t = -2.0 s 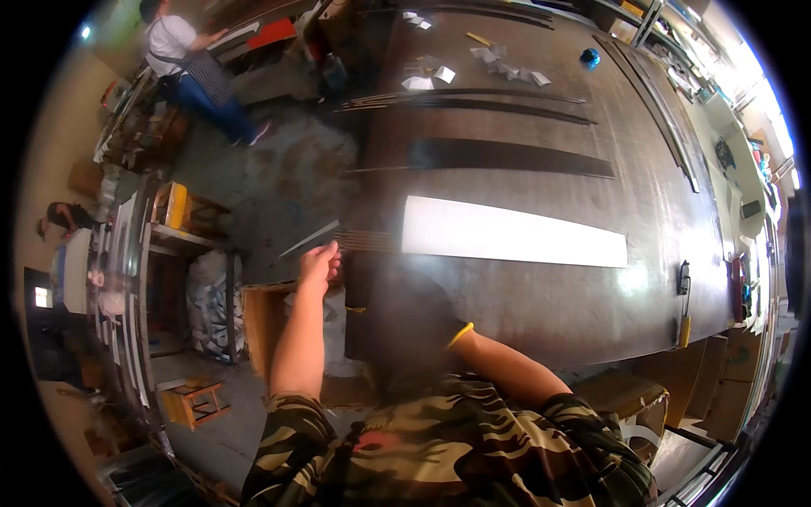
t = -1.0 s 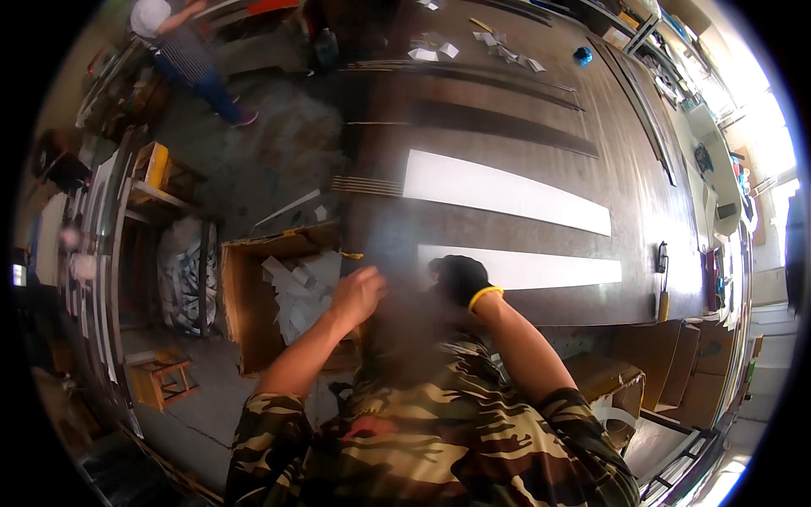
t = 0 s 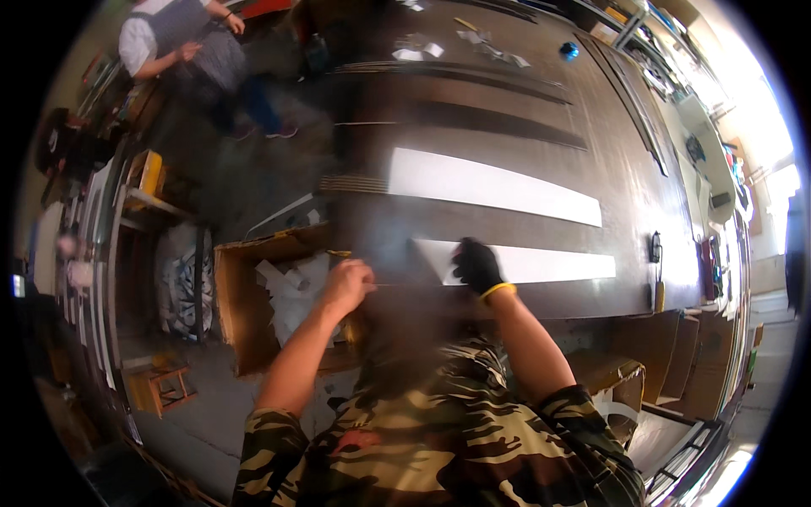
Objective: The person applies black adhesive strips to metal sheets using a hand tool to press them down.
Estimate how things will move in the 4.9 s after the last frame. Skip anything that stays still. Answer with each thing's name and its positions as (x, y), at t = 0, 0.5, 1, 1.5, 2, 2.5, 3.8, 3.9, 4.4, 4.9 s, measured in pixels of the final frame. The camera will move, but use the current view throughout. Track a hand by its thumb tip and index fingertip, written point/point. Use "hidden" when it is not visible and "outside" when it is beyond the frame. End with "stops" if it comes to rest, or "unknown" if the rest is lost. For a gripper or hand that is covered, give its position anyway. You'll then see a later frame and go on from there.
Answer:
yellow-handled roller tool: (658, 269) (658, 269) (656, 269) (616, 293) (618, 290) (620, 288) (410, 305) (446, 292) (643, 290) (397, 310)
black adhesive strip with thin rod: (513, 265) (502, 259) (489, 257) (510, 262) (510, 260) (512, 262) (513, 263) (515, 263) (509, 269) (518, 265)
left hand: (373, 287)/(367, 283) (340, 284)/(338, 278) (330, 286)/(330, 276) (333, 281)/(331, 277) (341, 278)/(337, 275) (332, 281)/(329, 276) (340, 287)/(334, 276) (339, 287)/(334, 277) (325, 289)/(321, 278) (340, 280)/(337, 277)
right hand: (449, 261)/(455, 260) (686, 474)/(688, 481) (647, 301)/(666, 300) (601, 320)/(605, 322) (444, 341)/(457, 319) (613, 310)/(615, 315) (424, 324)/(433, 318) (456, 336)/(466, 320) (634, 305)/(633, 317) (422, 343)/(431, 332)

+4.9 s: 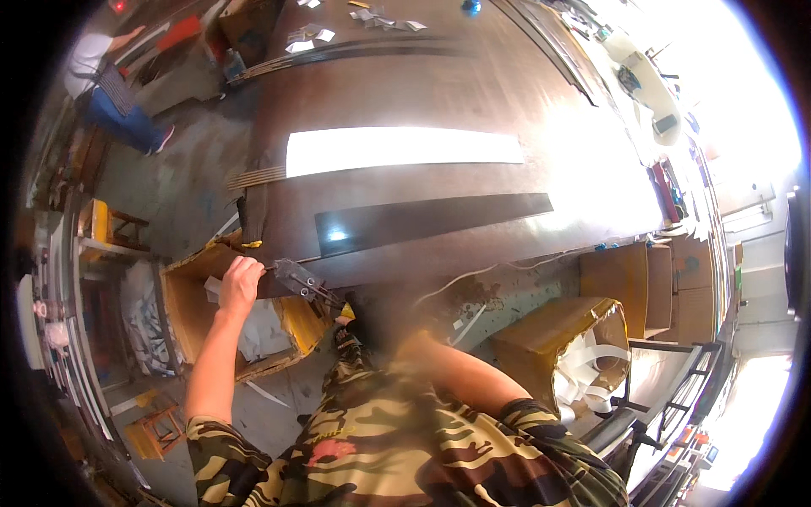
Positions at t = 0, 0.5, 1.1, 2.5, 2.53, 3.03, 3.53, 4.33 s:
yellow-handled roller tool: (310, 288) (577, 216) (597, 207) stops
black adhesive strip with thin rod: (433, 219) (433, 220) (425, 219) (388, 87) stops
black adhesive strip with thin rod: hidden hidden hidden hidden hidden (398, 160) (390, 148) (417, 225)
white backing paper strip: hidden hidden hidden hidden hidden (403, 158) (395, 147) (424, 222)
left hand: (262, 273)/(258, 271) (249, 278)/(252, 274) (263, 277)/(264, 277) (270, 123)/(272, 124) (270, 124)/(272, 123) (240, 200)/(241, 207) (228, 203)/(227, 210) (295, 279)/(290, 277)
right hand: (348, 319)/(358, 306) (578, 241)/(585, 246) (329, 309)/(325, 265) (483, 128)/(491, 125) (488, 134)/(500, 127) (341, 214)/(343, 172) (367, 191)/(363, 209) (341, 260)/(345, 252)

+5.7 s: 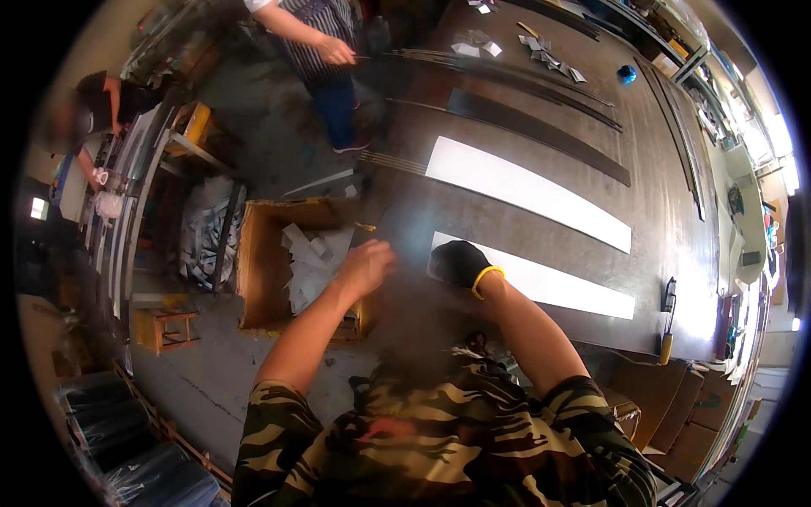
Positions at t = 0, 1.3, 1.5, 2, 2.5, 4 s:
yellow-handled roller tool: (668, 319) (668, 319) (668, 319) (665, 312) (604, 329) (593, 316)
black adhesive strip with thin rod: (530, 279) (525, 274) (512, 266) (513, 262) (537, 277) (530, 273)
white backing paper strip: (537, 281) outside outside hidden hidden hidden
left hand: (387, 265)/(388, 266) (373, 263)/(371, 260) (359, 259)/(357, 254) (359, 256)/(359, 251) (364, 256)/(360, 254) (358, 264)/(358, 255)

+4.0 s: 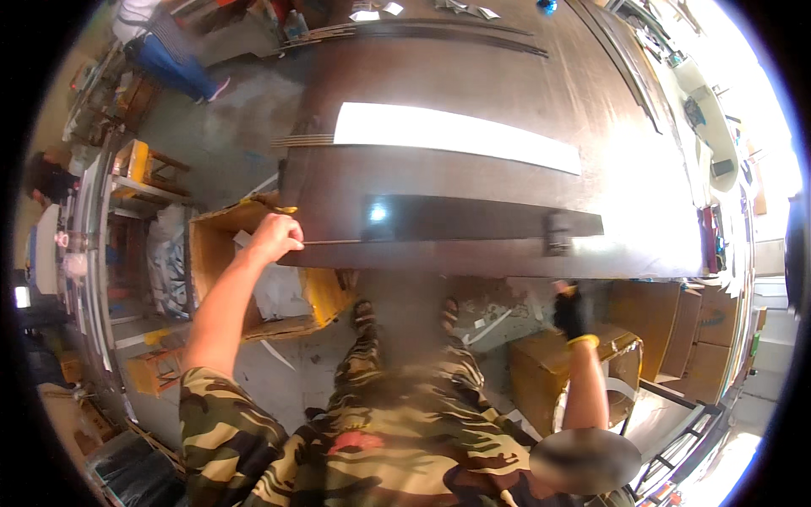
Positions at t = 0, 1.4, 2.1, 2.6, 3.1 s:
yellow-handled roller tool: (559, 250) (452, 253) (648, 249) stops
left hand: (299, 247)/(297, 239) (302, 251)/(299, 240) (286, 245)/(287, 244) (304, 238)/(300, 241) (360, 237)/(357, 237)
right hand: (553, 283)/(555, 286) (471, 301)/(480, 293) (570, 253)/(596, 231) (316, 293)/(320, 246) (508, 255)/(508, 256)

